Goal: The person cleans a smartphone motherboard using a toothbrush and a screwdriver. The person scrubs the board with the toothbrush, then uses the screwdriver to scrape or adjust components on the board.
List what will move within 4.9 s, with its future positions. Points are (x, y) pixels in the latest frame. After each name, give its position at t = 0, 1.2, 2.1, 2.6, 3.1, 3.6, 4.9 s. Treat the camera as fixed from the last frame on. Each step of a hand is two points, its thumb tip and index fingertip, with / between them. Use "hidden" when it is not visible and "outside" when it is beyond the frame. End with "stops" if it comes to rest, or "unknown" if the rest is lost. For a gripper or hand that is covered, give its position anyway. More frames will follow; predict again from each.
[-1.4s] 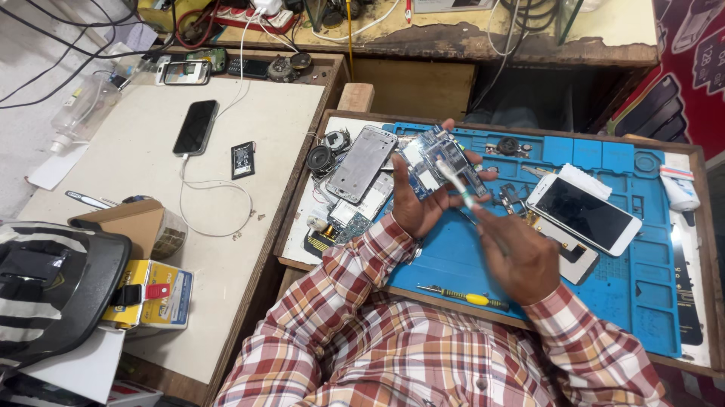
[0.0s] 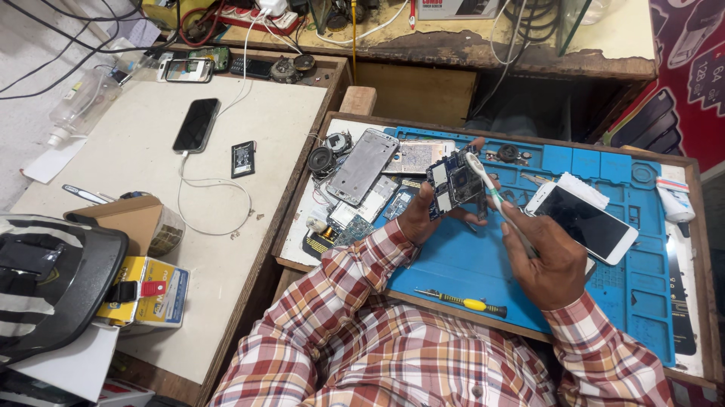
white and green toothbrush: (497, 198) (518, 192) (520, 197) (513, 199) (512, 199) (507, 197) (483, 207)
left hand: (422, 187)/(479, 139) (409, 175)/(484, 160) (406, 171)/(482, 156) (424, 182)/(482, 165) (424, 185)/(480, 165) (424, 181)/(485, 168) (432, 199)/(485, 144)
right hand: (504, 230)/(507, 202) (527, 222)/(531, 200) (530, 226)/(533, 202) (523, 228)/(525, 199) (523, 230)/(524, 200) (518, 231)/(517, 202) (490, 242)/(490, 212)

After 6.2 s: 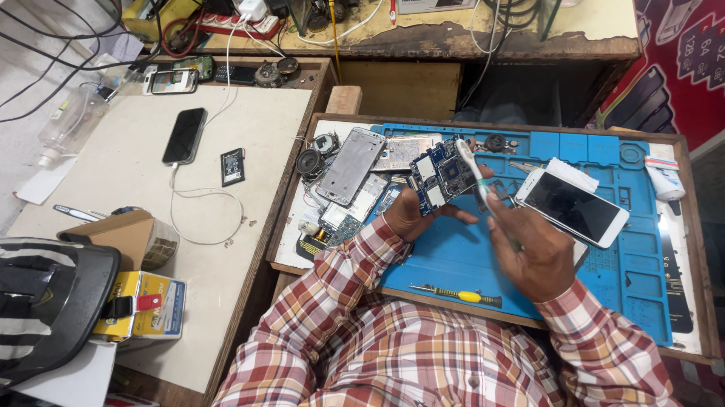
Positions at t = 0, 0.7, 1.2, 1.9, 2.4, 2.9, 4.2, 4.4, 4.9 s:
white and green toothbrush: (484, 190) (492, 188) (505, 186) (508, 185) (504, 182) (500, 185) (491, 189) (488, 189) (472, 202)
left hand: (406, 197)/(466, 151) (391, 185)/(467, 155) (378, 169)/(466, 157) (387, 157)/(470, 163) (386, 155)/(473, 163) (386, 155)/(471, 162) (428, 232)/(473, 151) (429, 232)/(472, 148) (426, 225)/(471, 141)
right hand: (493, 225)/(493, 193) (497, 222)/(498, 190) (524, 216)/(519, 189) (538, 216)/(518, 189) (531, 217)/(517, 191) (523, 221)/(510, 191) (499, 224)/(499, 195) (496, 223)/(496, 195) (487, 236)/(480, 206)

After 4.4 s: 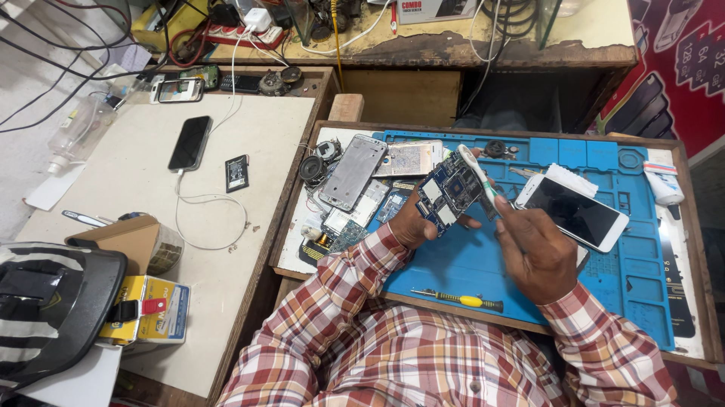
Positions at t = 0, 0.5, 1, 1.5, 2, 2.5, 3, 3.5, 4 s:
blue smartphone motherboard: (451, 190) (449, 188) (431, 168) (443, 180) (422, 166) (395, 152) (414, 163) (417, 165) (431, 173)
white and green toothbrush: (491, 192) (474, 205) (451, 225) (452, 224) (486, 195) (477, 207) (478, 200) (448, 221) (448, 221)
left hand: (431, 234)/(475, 151) (429, 227)/(473, 144) (399, 195)/(449, 132) (420, 218)/(465, 142) (377, 185)/(445, 137) (344, 148)/(417, 126) (377, 163)/(441, 135) (414, 191)/(435, 136) (417, 201)/(454, 140)
right hand: (498, 226)/(498, 197) (489, 239)/(482, 208) (470, 258)/(459, 228) (471, 257)/(461, 227) (497, 226)/(494, 198) (495, 239)/(485, 212) (490, 232)/(486, 202) (463, 255)/(457, 226) (467, 255)/(459, 226)

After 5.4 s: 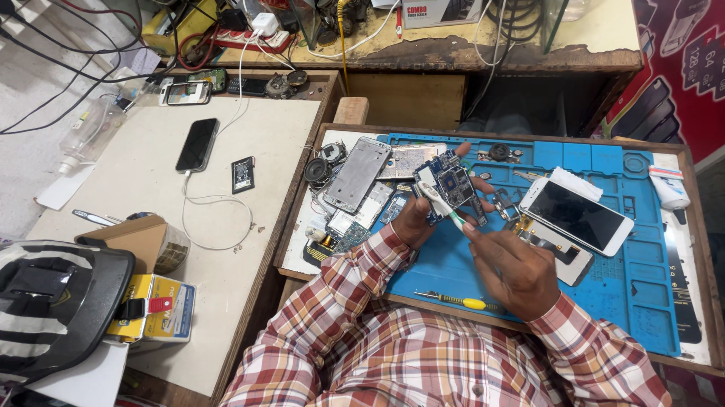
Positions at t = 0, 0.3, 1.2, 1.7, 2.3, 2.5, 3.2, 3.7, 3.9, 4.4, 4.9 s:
white and green toothbrush: (459, 222) (479, 205) (493, 197) (493, 200) (494, 199) (489, 200) (501, 195) (497, 199) (487, 201) (485, 201) (495, 200)
left hand: (423, 204)/(468, 144) (425, 212)/(479, 151) (390, 184)/(467, 149) (400, 198)/(474, 157) (401, 200)/(473, 154) (401, 200)/(472, 153) (400, 202)/(473, 155) (398, 200)/(469, 154) (398, 198)/(466, 152) (398, 196)/(466, 151) (394, 193)/(472, 151)
right hand: (473, 255)/(467, 226) (491, 238)/(486, 208) (504, 228)/(504, 201) (505, 232)/(502, 201) (504, 231)/(503, 198) (503, 235)/(500, 206) (509, 226)/(508, 196) (509, 230)/(507, 201) (500, 235)/(497, 206) (499, 237)/(495, 207) (505, 230)/(502, 201)

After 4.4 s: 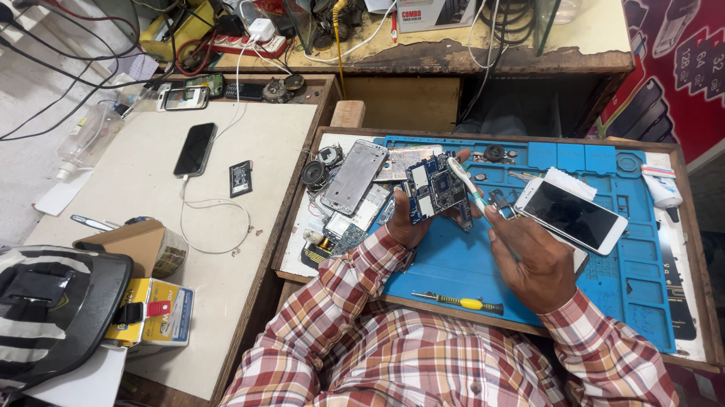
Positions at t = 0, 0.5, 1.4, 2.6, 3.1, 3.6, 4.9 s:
blue smartphone motherboard: (436, 188) (439, 186) (426, 176) (427, 180) (431, 181) (440, 187) (437, 184)
white and green toothbrush: (480, 201) (490, 201) (455, 224) (468, 211) (481, 202) (498, 198) (508, 196)
left hand: (394, 197)/(461, 152) (390, 193)/(467, 153) (379, 182)/(452, 145) (381, 186)/(454, 147) (383, 183)/(460, 149) (389, 187)/(468, 169) (387, 193)/(467, 165)
right hand: (494, 237)/(490, 207) (500, 230)/(497, 201) (473, 255)/(464, 228) (484, 242)/(478, 215) (492, 234)/(488, 204) (506, 226)/(507, 197) (516, 221)/(517, 197)

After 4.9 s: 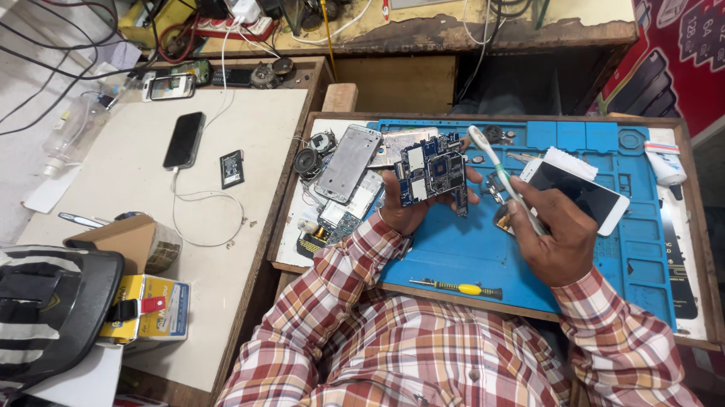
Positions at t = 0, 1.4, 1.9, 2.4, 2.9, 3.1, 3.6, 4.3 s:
white and green toothbrush: (505, 179) (498, 186) (490, 185) (489, 186) (486, 185) (496, 179) (493, 182) (446, 209)
left hand: (379, 180)/(462, 148) (397, 190)/(456, 152) (399, 194)/(460, 157) (398, 194)/(457, 148) (398, 193)/(458, 153) (400, 196)/(461, 155) (402, 196)/(464, 154) (395, 185)/(453, 132)
right hand: (514, 205)/(515, 179) (510, 213)/(509, 193) (504, 214)/(503, 184) (503, 216)/(502, 185) (500, 213)/(498, 185) (505, 206)/(505, 180) (502, 211)/(502, 184) (468, 242)/(460, 215)

